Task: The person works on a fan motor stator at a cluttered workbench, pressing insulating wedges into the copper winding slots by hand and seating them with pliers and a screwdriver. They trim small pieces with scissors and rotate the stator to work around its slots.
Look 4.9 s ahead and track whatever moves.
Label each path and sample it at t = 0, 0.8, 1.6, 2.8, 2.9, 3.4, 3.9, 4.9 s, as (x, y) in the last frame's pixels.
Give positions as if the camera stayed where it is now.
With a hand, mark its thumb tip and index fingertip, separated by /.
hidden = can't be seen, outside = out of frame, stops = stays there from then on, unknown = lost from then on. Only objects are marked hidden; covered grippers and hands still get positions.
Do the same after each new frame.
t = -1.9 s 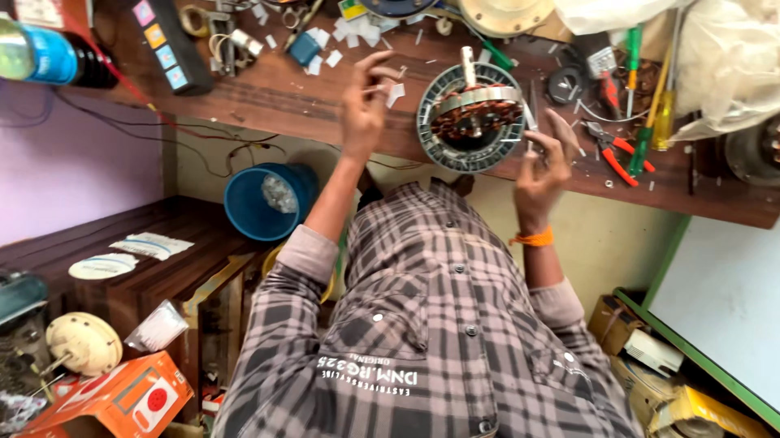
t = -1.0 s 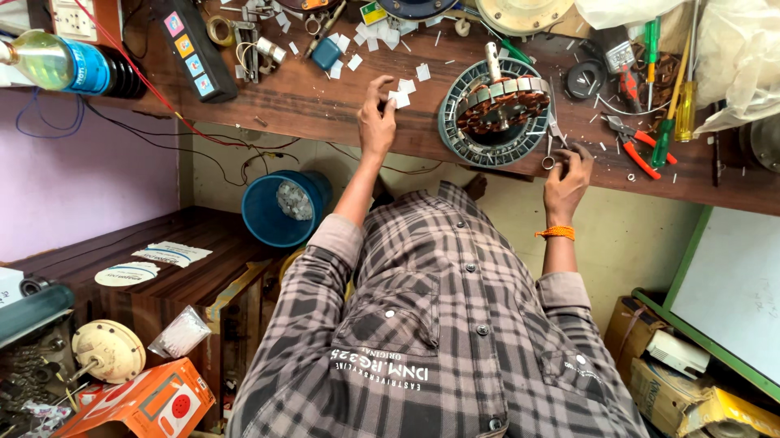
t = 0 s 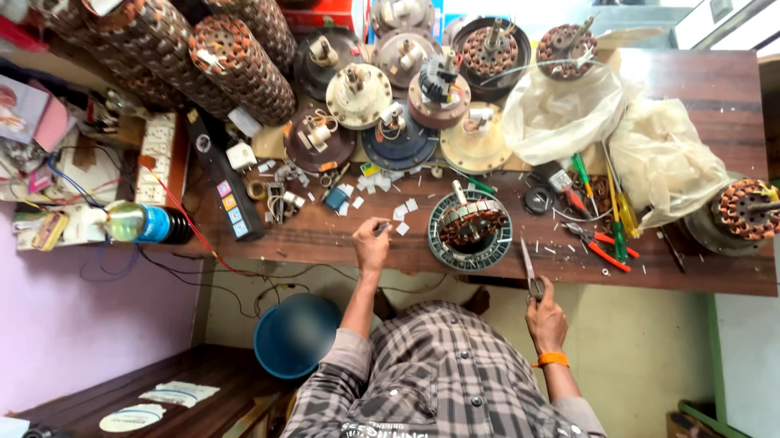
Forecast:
steel scissors: (531, 273) (530, 271) (459, 270) (490, 256) (489, 251) (505, 251) (491, 256) (462, 277)
small white insulating paper piece: (379, 227) hidden (441, 243) hidden hidden hidden (462, 254) (439, 242)
left hand: (390, 223)/(388, 218) (392, 210)/(398, 200) (434, 236)/(438, 234) (456, 284)/(473, 256) (460, 278)/(463, 251) (463, 277)/(475, 272) (454, 259)/(459, 247) (434, 234)/(437, 233)
right hand: (531, 297)/(543, 274) (519, 276)/(521, 257) (473, 333)/(458, 316) (474, 280)/(474, 263) (474, 278)/(474, 264) (472, 273)/(478, 262) (473, 294)/(467, 273) (472, 333)/(463, 323)

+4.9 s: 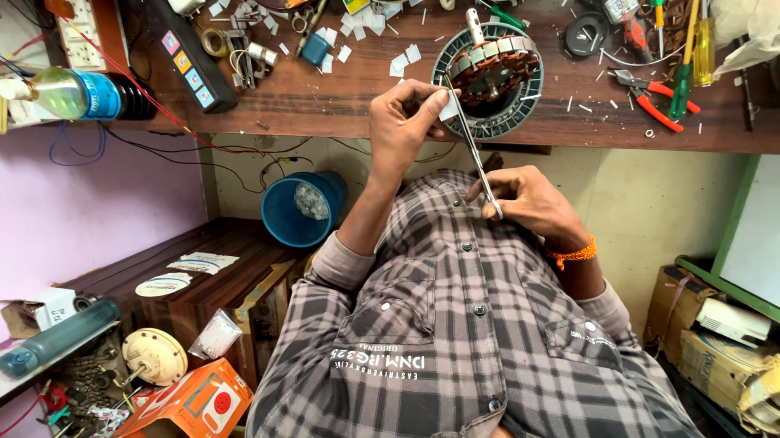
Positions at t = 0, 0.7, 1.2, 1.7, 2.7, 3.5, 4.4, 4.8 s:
steel scissors: (474, 151) (505, 144) (472, 158) (473, 158) (549, 116) (556, 114) stops
small white insulating paper piece: (447, 106) (446, 89) (451, 107) (450, 106) (475, 153) (492, 152) (488, 141) (486, 152)
left hand: (441, 95)/(446, 93) (434, 91)/(436, 89) (440, 104)/(446, 95) (438, 100)/(443, 94) (466, 150)/(469, 145) (482, 156)/(484, 154) (480, 149)/(484, 136) (474, 154)/(475, 149)
right hand: (482, 213)/(473, 201) (486, 207)/(479, 183) (473, 222)/(466, 195) (475, 221)/(472, 201) (554, 121)/(560, 109) (499, 159)/(502, 151) (501, 144)/(499, 129) (494, 154)/(491, 148)

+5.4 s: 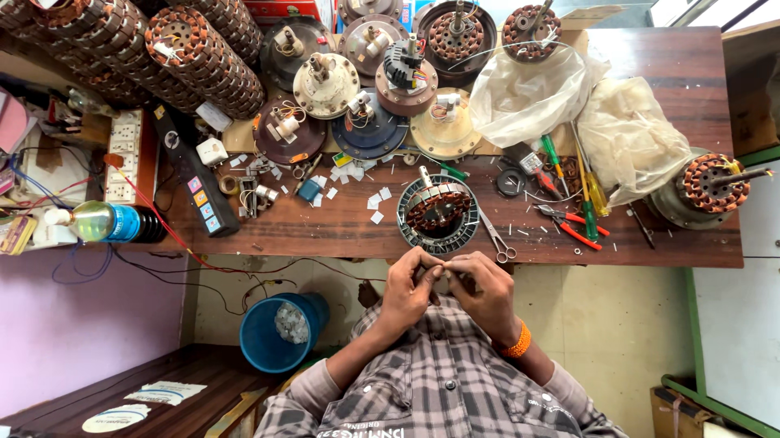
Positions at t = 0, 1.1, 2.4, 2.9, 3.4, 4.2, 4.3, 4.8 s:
small white insulating paper piece: (444, 266) (459, 290) (453, 207) (449, 209) (450, 209) (461, 220) (460, 228) hidden
copper-wound fan stator with shaft: (436, 207) (436, 207) (437, 206) (444, 209) (447, 206) (451, 217) (452, 223) (455, 247)
left hand: (441, 269)/(439, 269) (455, 295)/(448, 286) (443, 220)/(437, 181) (445, 217)/(444, 197) (451, 215)/(451, 195) (458, 228)/(449, 204) (459, 235)/(444, 212) (465, 255)/(447, 240)
right hand: (449, 273)/(452, 264) (462, 290)/(465, 289) (458, 212)/(460, 201) (460, 213)/(459, 206) (464, 222)/(455, 210) (463, 223)/(459, 195) (468, 235)/(462, 204) (470, 259)/(465, 235)

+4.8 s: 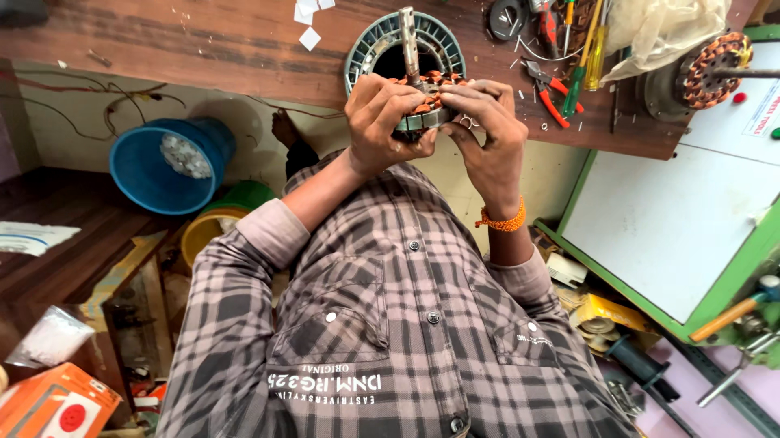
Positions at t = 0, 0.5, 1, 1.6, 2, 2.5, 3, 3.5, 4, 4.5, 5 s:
copper-wound fan stator with shaft: (422, 105) (431, 58) (433, 107) (432, 93) (434, 74) (432, 62) (435, 69) (430, 73) stops
left hand: (436, 121)/(418, 97) (441, 70)/(423, 22) (443, 139)/(438, 108) (438, 116)/(442, 80) (440, 97)/(442, 55) (430, 70)/(431, 36) (419, 72)/(438, 29) (246, 64)/(243, 38) (295, 112)/(296, 108) (322, 227)/(317, 222) (323, 211)/(323, 198)
right hand: (441, 127)/(445, 93) (442, 83)/(467, 30) (447, 136)/(468, 97) (464, 101)/(474, 77) (468, 80)/(473, 55) (461, 63)/(462, 38) (535, 62)/(518, 52) (518, 104)/(513, 98) (465, 51)/(461, 44) outside (518, 55)/(501, 62)

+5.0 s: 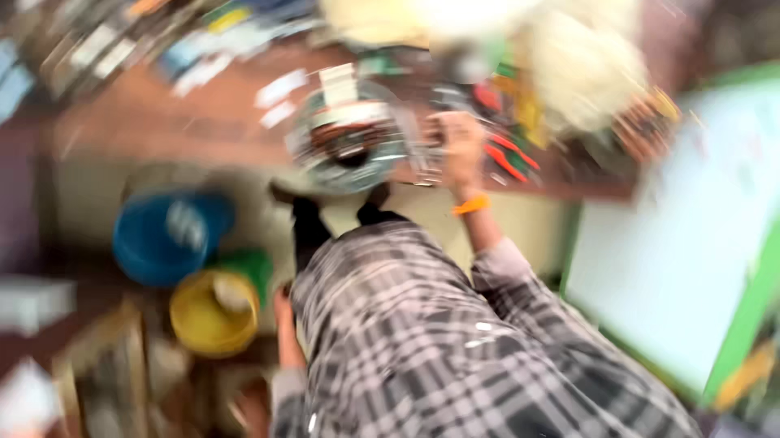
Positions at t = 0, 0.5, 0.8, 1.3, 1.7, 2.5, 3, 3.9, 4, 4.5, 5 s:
copper-wound fan stator with shaft: (349, 127) (349, 127) (349, 127) (349, 127) (349, 127) (349, 127) (349, 127) (331, 133) (335, 131) stops
teal-handled pliers: hidden hidden hidden (577, 106) (577, 106) (564, 155) (552, 199) (386, 213) (373, 200) (363, 191) (362, 189)
crumpled cream plastic bag: (579, 67) (579, 67) (579, 67) (600, 47) (578, 52) (589, 36) (544, 71) stops
left hand: (294, 269)/(296, 256) (305, 217)/(297, 212) (330, 198)/(329, 193) (305, 209)/(302, 203) (309, 214)/(306, 209) (292, 214)/(293, 210) (348, 240)/(363, 206) (313, 141)/(305, 97) (329, 141)/(325, 93) (334, 145)/(334, 107) (334, 142)/(334, 106)
right hand: (451, 120)/(438, 126) (524, 183)/(513, 180) (544, 134)/(590, 122) (610, 46)/(667, 10) (594, 99)/(615, 84) (581, 67)/(590, 57) (561, 236)/(578, 193) (365, 237)/(382, 193) (356, 224)/(374, 178) (349, 213)/(363, 170) (347, 212)/(363, 172)

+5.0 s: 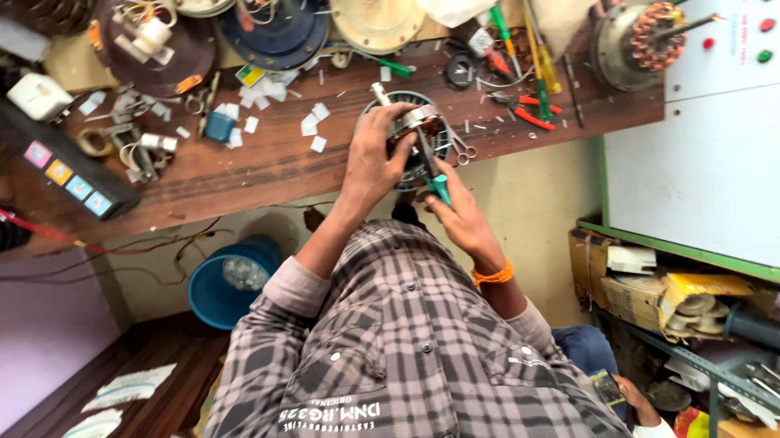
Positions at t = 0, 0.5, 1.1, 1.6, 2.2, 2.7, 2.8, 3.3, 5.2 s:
teal-handled pliers: (434, 174) (430, 168) (427, 173) (430, 172) (429, 180) (436, 184) (440, 171) (452, 166) (572, 385)
left hand: (411, 137)/(407, 105) (408, 136)/(406, 105) (405, 133)/(401, 104) (405, 134)/(407, 102) (401, 141)/(409, 105) (405, 142)/(426, 110) (413, 135)/(429, 100) outside unknown
right hand: (430, 198)/(432, 158) (426, 192)/(432, 155) (425, 191)/(428, 156) (429, 188)/(428, 156) (428, 199)/(417, 174) (436, 202)/(442, 171) (438, 189)/(443, 159) (441, 187)/(450, 147) (590, 382)/(600, 381)

